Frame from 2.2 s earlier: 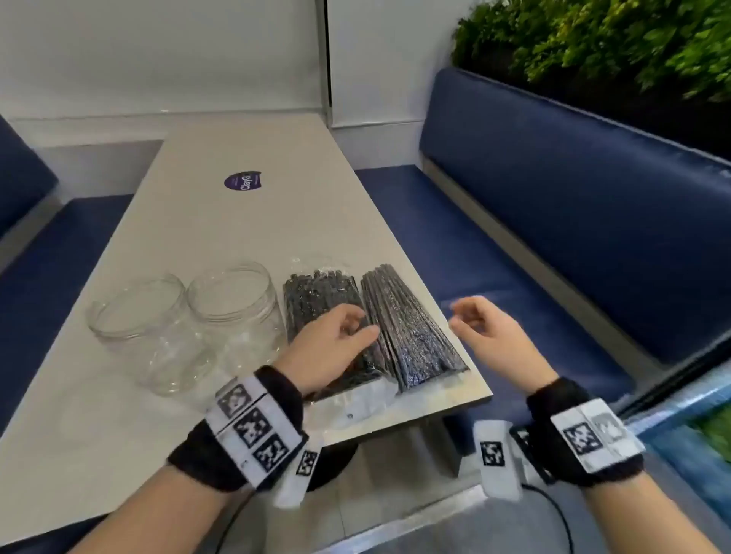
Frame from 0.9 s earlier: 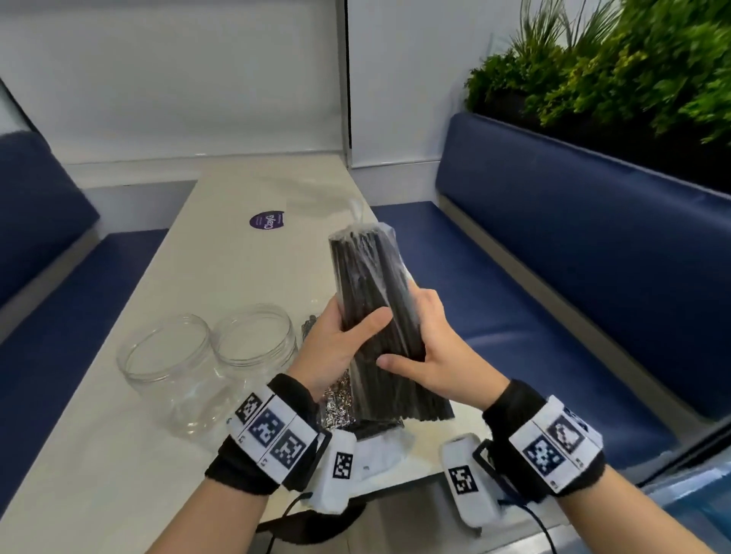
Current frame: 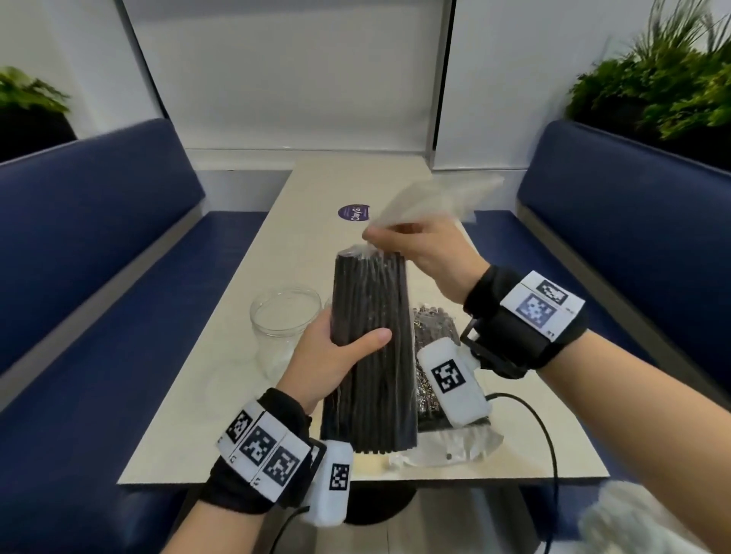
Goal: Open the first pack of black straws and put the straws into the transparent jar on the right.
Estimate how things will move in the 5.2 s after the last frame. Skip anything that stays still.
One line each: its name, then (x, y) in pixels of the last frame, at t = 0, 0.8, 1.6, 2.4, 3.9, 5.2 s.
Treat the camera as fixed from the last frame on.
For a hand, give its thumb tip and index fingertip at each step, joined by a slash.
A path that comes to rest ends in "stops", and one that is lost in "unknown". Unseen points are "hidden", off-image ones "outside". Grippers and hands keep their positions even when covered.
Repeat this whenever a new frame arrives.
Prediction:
bundle of thin black straws: (372, 348) (358, 352) (350, 347) (318, 372) (335, 376) (339, 374)
plain clear plastic bag: (373, 314) (360, 310) (360, 286) (323, 307) (338, 346) (339, 386)
left hand: (385, 325)/(375, 303) (376, 328)/(360, 307) (366, 337)/(352, 311) (349, 392)/(326, 360) (372, 383)/(339, 353) (372, 394)/(344, 361)
right hand: (367, 232)/(369, 238) (355, 226)/(359, 210) (389, 199)/(377, 210) (281, 296)/(270, 320) (293, 345)/(302, 319) (301, 346)/(300, 331)

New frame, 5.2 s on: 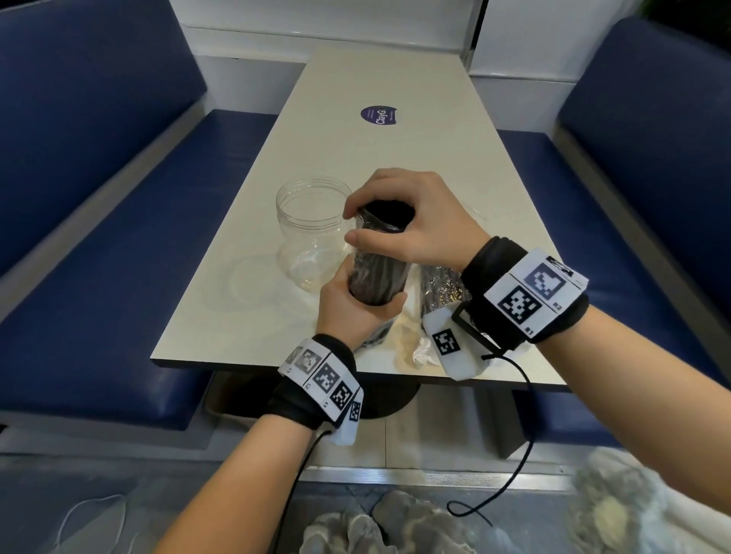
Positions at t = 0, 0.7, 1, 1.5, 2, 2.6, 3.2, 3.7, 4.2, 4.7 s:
bundle of thin black straws: (378, 265) (380, 265) (382, 265) (385, 269) (369, 213) (316, 170) (343, 172) (377, 162) (385, 170) (390, 205)
plain clear plastic bag: (377, 278) (376, 293) (377, 296) (376, 307) (350, 252) (294, 183) (341, 165) (358, 92) (377, 68) (305, 15)
left hand: (404, 293)/(377, 259) (407, 311)/(370, 270) (410, 304)/(368, 278) (406, 315)/(384, 282) (382, 273)/(363, 240) (290, 220)/(286, 194) (303, 191)/(314, 170) (344, 138)/(351, 144) (351, 138)/(388, 134) (318, 81)/(355, 46)
right hand: (344, 227)/(341, 214) (359, 225)/(358, 217) (366, 219)/(361, 220) (373, 213)/(370, 219) (373, 93)/(379, 124) (416, 161)/(405, 132) (379, 237)/(405, 179) (374, 241)/(399, 197) (377, 240)/(403, 184) (377, 239)/(395, 187)

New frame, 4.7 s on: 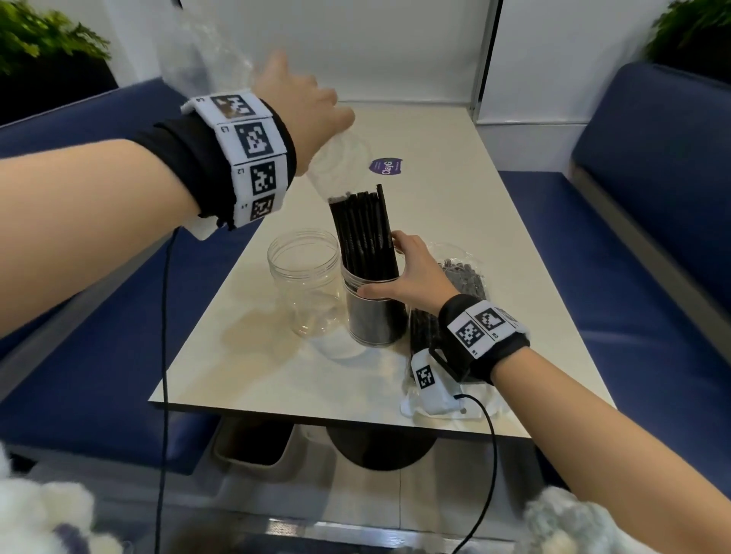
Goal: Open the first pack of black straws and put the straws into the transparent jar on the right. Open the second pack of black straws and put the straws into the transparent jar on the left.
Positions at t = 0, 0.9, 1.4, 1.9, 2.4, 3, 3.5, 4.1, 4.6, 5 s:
plain clear plastic bag: (268, 109) (402, 312) (441, 309) (465, 324) (457, 446) stops
bundle of thick black straws: (432, 322) (432, 322) (468, 336) (553, 292) (615, 233) (376, 230) (333, 302) (315, 307) (304, 311) (296, 311)
printed plastic bag with colored stripes: (434, 334) (434, 334) (461, 350) (553, 293) (625, 213) (381, 205) (332, 308) (324, 322) (317, 338) (310, 346)
left hand: (297, 153)/(330, 122) (418, 351)/(407, 344) (398, 329)/(391, 300) (466, 329)/(438, 292) (465, 330)/(440, 309) (403, 295)/(353, 228) (345, 353)/(314, 310) (322, 323)/(291, 276) (293, 316)/(285, 274) (268, 319)/(253, 264)
right hand: (360, 288)/(380, 237) (465, 170)/(478, 185) (444, 312)/(476, 315) (538, 297)/(587, 280) (585, 261)/(664, 212) (386, 273)/(398, 192) (341, 288)/(320, 240) (332, 284)/(314, 239) (291, 303)/(295, 232) (280, 308)/(288, 231)

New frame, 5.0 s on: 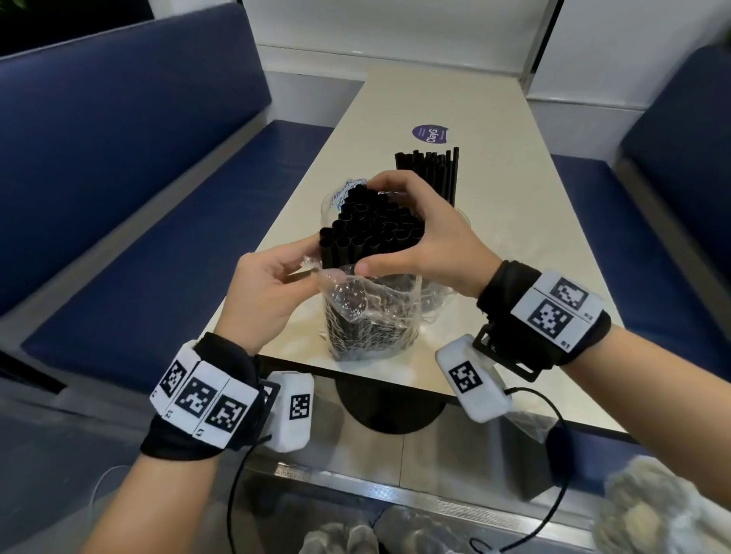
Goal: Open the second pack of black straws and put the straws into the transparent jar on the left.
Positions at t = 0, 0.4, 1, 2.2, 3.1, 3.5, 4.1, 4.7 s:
bundle of thick black straws: (370, 270) (366, 271) (369, 273) (362, 280) (344, 277) (345, 272) (337, 268) (322, 265)
printed plastic bag with colored stripes: (370, 306) (365, 312) (371, 311) (376, 319) (356, 308) (353, 292) (349, 296) (331, 306)
left hand: (339, 275)/(330, 217) (331, 279)/(352, 249) (344, 286)/(326, 219) (403, 280)/(365, 240) (360, 298)/(333, 255) (362, 303)/(327, 239) (370, 298)/(324, 238) (339, 300)/(313, 257)
right hand: (356, 264)/(367, 186) (353, 275)/(348, 186) (341, 270)/(338, 187) (319, 275)/(302, 209) (386, 320)/(374, 210) (348, 263)/(352, 233) (354, 282)/(340, 243) (327, 281)/(322, 235)

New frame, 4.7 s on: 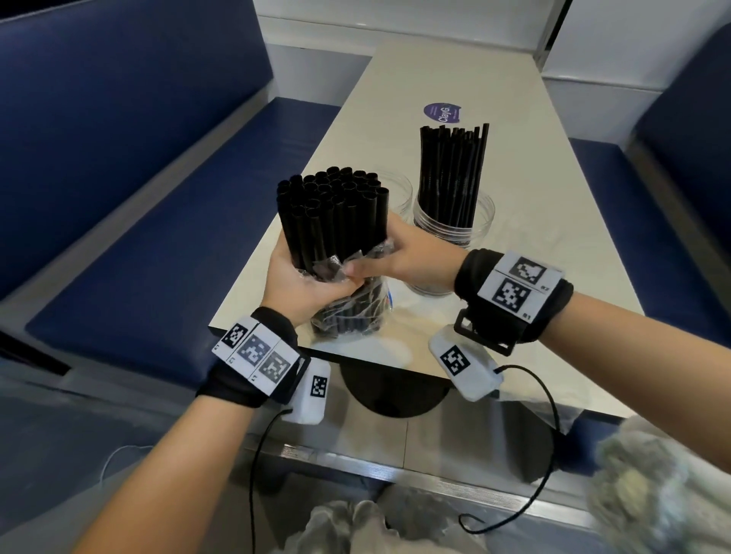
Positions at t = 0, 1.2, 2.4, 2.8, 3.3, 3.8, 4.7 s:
bundle of thick black straws: (339, 249) (273, 179) (314, 126) (320, 123) (327, 113) (326, 115) (330, 132)
printed plastic bag with colored stripes: (348, 291) (239, 220) (293, 78) (299, 85) (314, 78) (314, 83) (323, 84)
left hand: (356, 285)/(328, 241) (284, 223)/(296, 148) (344, 156)/(372, 155) (340, 167)/(375, 165) (357, 169)/(367, 173) (330, 173)/(362, 176) (339, 154)/(378, 150)
right hand: (346, 266)/(340, 217) (356, 257)/(381, 180) (347, 272)/(378, 196) (339, 254)/(374, 188) (329, 250)/(373, 177) (325, 247)/(367, 185) (330, 240)/(355, 186)

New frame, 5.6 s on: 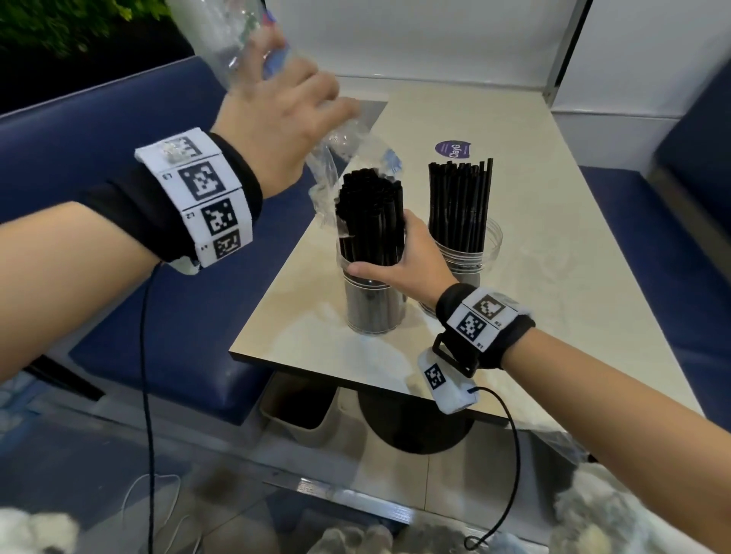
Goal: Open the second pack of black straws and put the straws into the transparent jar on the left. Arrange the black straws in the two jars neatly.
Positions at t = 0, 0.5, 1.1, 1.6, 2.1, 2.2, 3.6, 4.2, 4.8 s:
bundle of thin black straws: (459, 232) (459, 232) (459, 232) (459, 232) (459, 232) (459, 232) (449, 242) (463, 244) (465, 251)
printed plastic bag with colored stripes: (286, 91) (203, 233) (603, 274) (563, 325) (553, 336) stops
transparent plastic jar: (463, 268) (463, 268) (463, 268) (463, 268) (463, 268) (463, 268) (447, 287) stops
left hand: (293, 118)/(334, 108) (256, 225)/(236, 185) (555, 333)/(487, 221) (521, 345)/(510, 322) (476, 304)/(437, 284) (478, 303)/(427, 271) (467, 305)/(418, 258) stops
right hand: (347, 264)/(380, 217) (366, 274)/(412, 201) (596, 236)/(615, 235) (526, 341)/(514, 314) (522, 328)/(512, 285) (525, 309)/(517, 260) (412, 207)/(419, 171) (466, 173)/(462, 175) (487, 178)/(478, 201)

